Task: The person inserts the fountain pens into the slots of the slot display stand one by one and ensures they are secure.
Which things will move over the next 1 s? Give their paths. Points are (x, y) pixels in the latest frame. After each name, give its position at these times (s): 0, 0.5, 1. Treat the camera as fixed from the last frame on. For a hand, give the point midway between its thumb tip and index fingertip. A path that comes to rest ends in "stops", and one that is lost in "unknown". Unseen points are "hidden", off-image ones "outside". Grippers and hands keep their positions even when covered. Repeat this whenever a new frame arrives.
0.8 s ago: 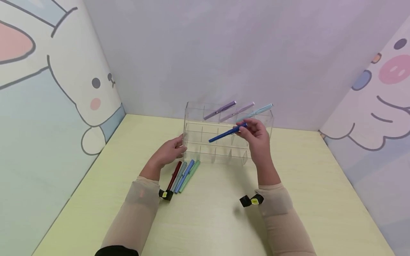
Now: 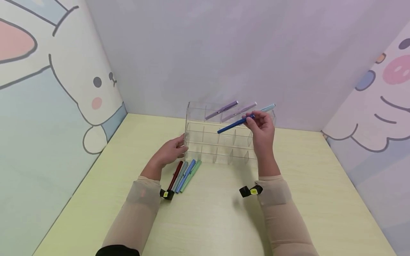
dark blue fountain pen: (236, 124) (224, 130) (219, 132)
right hand: (251, 115) (237, 121) (230, 124)

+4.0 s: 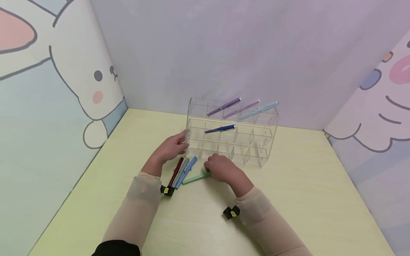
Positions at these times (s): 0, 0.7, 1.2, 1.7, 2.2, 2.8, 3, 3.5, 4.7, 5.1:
mint green fountain pen: (198, 178) (211, 169) (230, 149) (252, 126) (245, 128) (237, 131) stops
right hand: (210, 174) (214, 164) (239, 140) (266, 120) (258, 121) (252, 124) (252, 124) (250, 125) (195, 167) (199, 170)

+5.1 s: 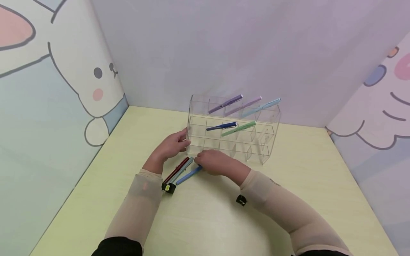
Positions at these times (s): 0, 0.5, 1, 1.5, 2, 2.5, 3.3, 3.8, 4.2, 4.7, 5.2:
cornflower blue fountain pen: (191, 174) (199, 168) (222, 155) (257, 135) (275, 125) (263, 129) (255, 131) stops
right hand: (200, 168) (209, 167) (232, 150) (271, 131) (293, 119) (278, 122) (272, 125) (275, 123) (290, 116) (214, 145) (189, 165)

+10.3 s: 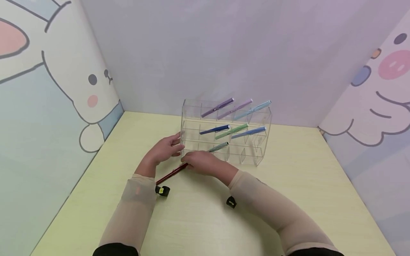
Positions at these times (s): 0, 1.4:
dark red fountain pen: (172, 174) (190, 168)
right hand: (184, 168) (195, 165)

